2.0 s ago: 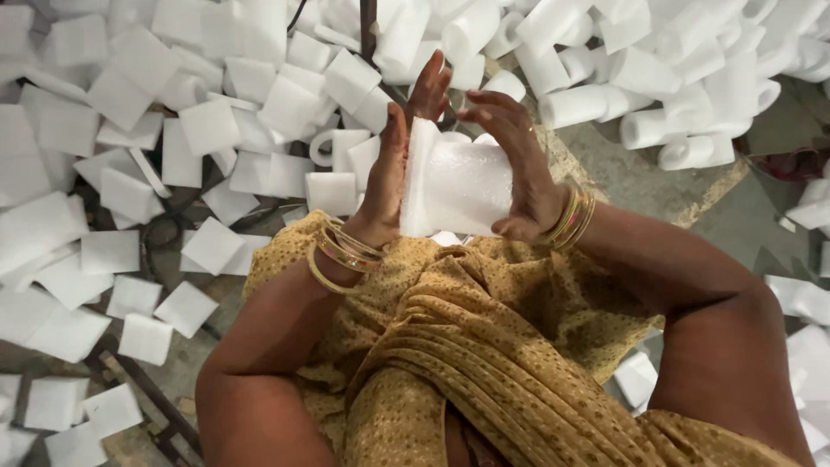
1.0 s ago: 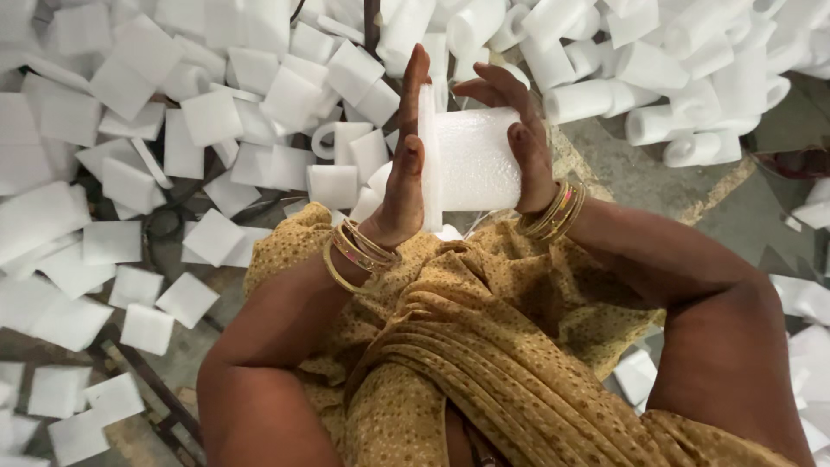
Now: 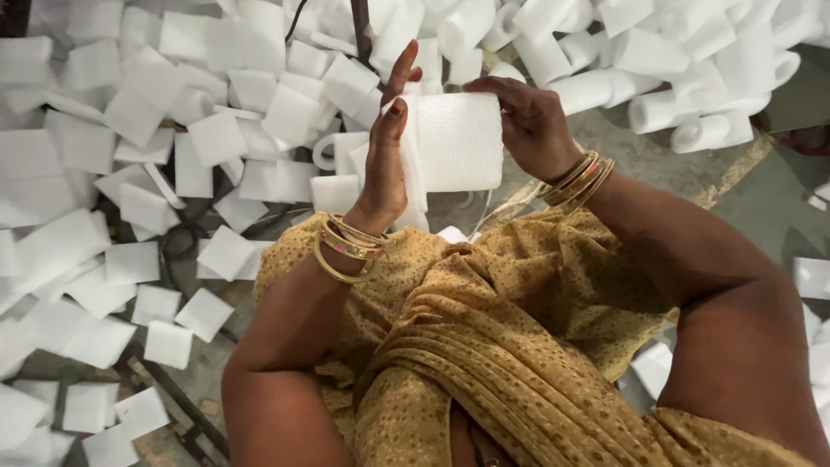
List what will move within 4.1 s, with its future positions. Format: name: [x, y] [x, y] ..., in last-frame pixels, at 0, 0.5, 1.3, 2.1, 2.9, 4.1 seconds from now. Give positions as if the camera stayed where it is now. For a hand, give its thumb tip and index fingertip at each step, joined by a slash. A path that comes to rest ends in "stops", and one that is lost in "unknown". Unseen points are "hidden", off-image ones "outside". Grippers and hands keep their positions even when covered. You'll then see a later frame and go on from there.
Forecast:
white foam tube: [460, 141] [482, 119] [524, 33] [458, 137] [446, 125] [462, 119]
white foam square: [412, 153] [442, 130] [481, 36] [410, 145] [394, 132] [414, 114]
left hand: [403, 110]/[413, 49] [442, 89]/[431, 31] outside [401, 144]/[393, 53] [364, 76]/[397, 53] [418, 111]/[407, 41]
right hand: [493, 112]/[469, 87] [504, 123]/[494, 67] [556, 8]/outside [475, 207]/[501, 75] [473, 101]/[470, 79] [468, 117]/[463, 95]

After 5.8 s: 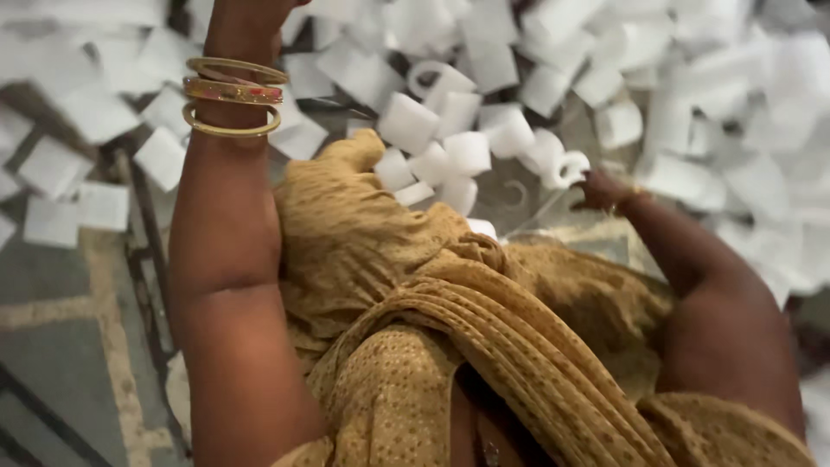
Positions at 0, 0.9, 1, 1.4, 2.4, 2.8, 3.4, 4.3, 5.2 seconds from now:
white foam tube: [567, 169] [589, 231] [594, 225] [557, 194] [697, 112] [682, 137] [717, 129] [686, 51] [736, 29]
white foam square: [287, 109] [287, 109] [287, 109] [339, 139] [630, 117] [628, 153] [662, 134] [666, 86] [693, 48]
right hand: [564, 212]/[562, 186] [570, 237]/[582, 230] [578, 237]/[588, 230] [560, 203]/[562, 170] [632, 178]/[668, 124] [631, 201]/[746, 83] [660, 171]/[785, 82] [660, 78]/[736, 5] [708, 51]/outside

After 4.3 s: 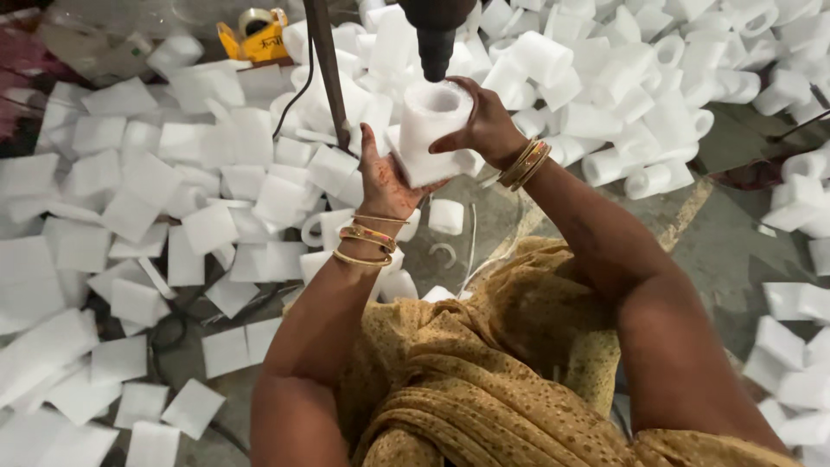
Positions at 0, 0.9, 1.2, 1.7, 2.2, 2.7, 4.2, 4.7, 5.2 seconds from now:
white foam tube: [436, 123] [447, 96] [447, 96] [448, 141] [442, 209] [435, 215] [408, 212] [411, 216] [435, 227]
white foam square: [434, 162] [425, 136] [427, 140] [416, 174] [396, 195] [390, 214] [367, 232] [369, 233] [403, 237]
left hand: [358, 125]/[423, 122] [354, 105]/[425, 104] [356, 108]/[428, 106] [357, 138]/[416, 133] [382, 198]/[403, 147] [378, 224]/[378, 163] [357, 184]/[352, 133] [368, 194]/[367, 137] [293, 190]/[271, 139]
right hand: [432, 154]/[437, 82] [440, 123]/[455, 47] [440, 125]/[456, 51] [444, 190]/[456, 95] [452, 243]/[455, 171] [443, 238]/[432, 166] [426, 179]/[402, 165] [431, 198]/[411, 169] [442, 205]/[434, 193]

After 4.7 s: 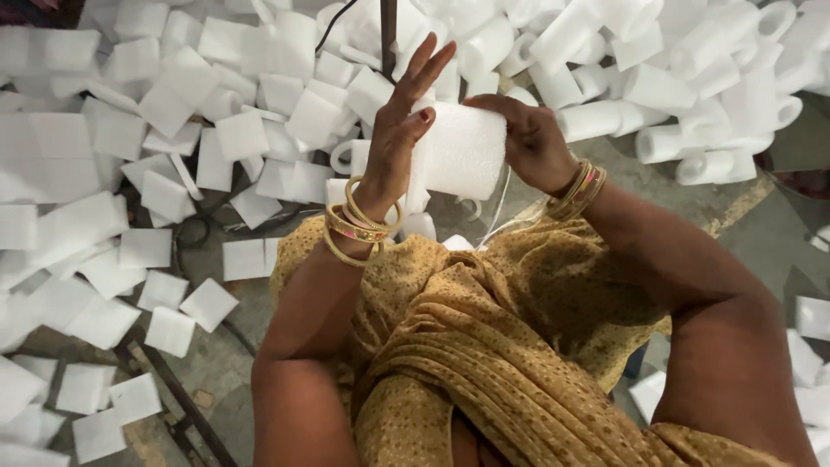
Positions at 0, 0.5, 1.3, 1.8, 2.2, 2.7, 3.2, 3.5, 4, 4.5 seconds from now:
white foam tube: [464, 150] [475, 176] hidden hidden hidden hidden hidden hidden hidden hidden
white foam square: [419, 158] [441, 180] hidden hidden hidden hidden hidden hidden hidden hidden
white foam tube: [485, 172] [485, 172] [485, 172] [469, 186] [473, 193] [467, 198] [413, 197] [434, 219] [420, 198] [431, 153]
white foam square: [257, 258] [257, 258] [257, 258] [269, 266] [273, 264] [263, 240] [278, 172] [333, 196] [267, 153] [369, 164]
left hand: [428, 115]/[438, 52] [351, 93]/[335, 35] [250, 282]/[250, 281] [258, 259]/[211, 267] [243, 248]/[230, 253] [257, 236]/[242, 236] [241, 202]/[214, 172] [309, 209]/[290, 164] [260, 170]/[215, 125] [355, 159]/[387, 134]
right hand: [487, 137]/[473, 101] [488, 154]/[482, 140] [516, 165]/[512, 137] [466, 211]/[439, 165] [469, 210]/[452, 179] [478, 214]/[445, 190] [431, 238]/[385, 148] [422, 207]/[410, 124] [440, 209]/[427, 174] [449, 193]/[456, 142]

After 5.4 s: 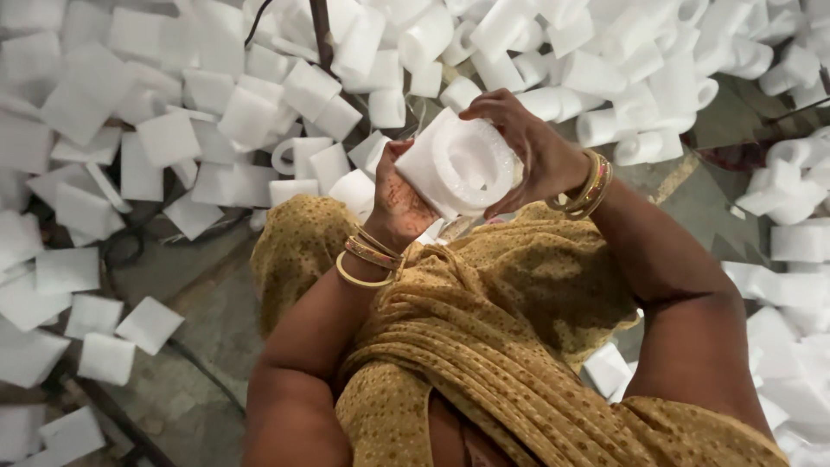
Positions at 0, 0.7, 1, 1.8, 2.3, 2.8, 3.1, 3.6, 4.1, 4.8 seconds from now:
white foam tube: [469, 162] [473, 91] [452, 56] [438, 12] [445, 47] [451, 171] [441, 197] [414, 181] [399, 193] hidden
white foam square: [425, 166] [439, 133] [422, 98] [412, 70] [409, 88] [399, 159] [394, 179] [367, 185] [350, 202] hidden
left hand: [404, 139]/[448, 132] [396, 99]/[452, 93] [370, 66]/[433, 58] [354, 45]/[415, 32] [364, 54]/[419, 41] [379, 159]/[398, 99] [386, 188]/[399, 110] [330, 163]/[353, 92] [347, 148]/[332, 84] [176, 331]/[185, 328]
right hand: [493, 221]/[468, 120] [467, 133]/[477, 54] [444, 93]/[453, 20] [431, 47]/outside [432, 99]/[461, 1] [464, 195]/[466, 119] [461, 225]/[462, 147] [442, 175]/[421, 127] [426, 184]/[402, 145] [573, 127]/[571, 107]

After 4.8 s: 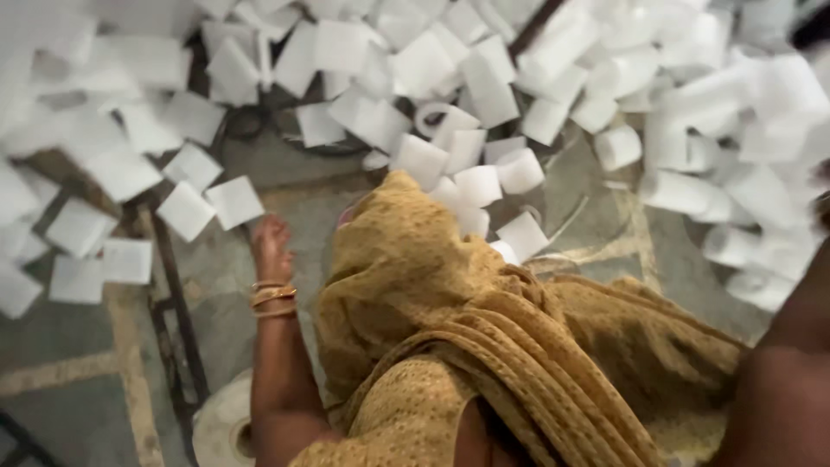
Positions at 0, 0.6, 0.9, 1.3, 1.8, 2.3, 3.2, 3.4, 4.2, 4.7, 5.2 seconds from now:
white foam tube: [477, 185] [477, 185] [470, 187] [468, 185] [530, 95] [680, 156] [677, 147] [687, 117] [747, 66] [687, 140] [699, 161]
white foam square: hidden hidden [395, 126] [389, 130] [426, 63] [560, 191] [591, 184] [602, 150] [637, 112] [596, 147] [607, 131]
left hand: [269, 208]/[274, 209] [359, 136]/[342, 128] [398, 137]/[380, 114] [387, 135]/[367, 114] [416, 79]/[401, 14] [585, 137]/[603, 140] [596, 120]/[621, 143] [595, 79]/[622, 115] [606, 29]/[651, 67] [602, 84]/[623, 95] [602, 136]/[620, 85]
right hand: [725, 211]/[732, 191] [478, 199]/[500, 162] [466, 215]/[491, 165] [459, 203]/[491, 169] [487, 164]/[546, 63] [582, 211]/[686, 108] [610, 192]/[693, 111] [629, 154]/[700, 84] [675, 104]/[761, 31] [614, 192]/[723, 105] [641, 247]/[750, 138]

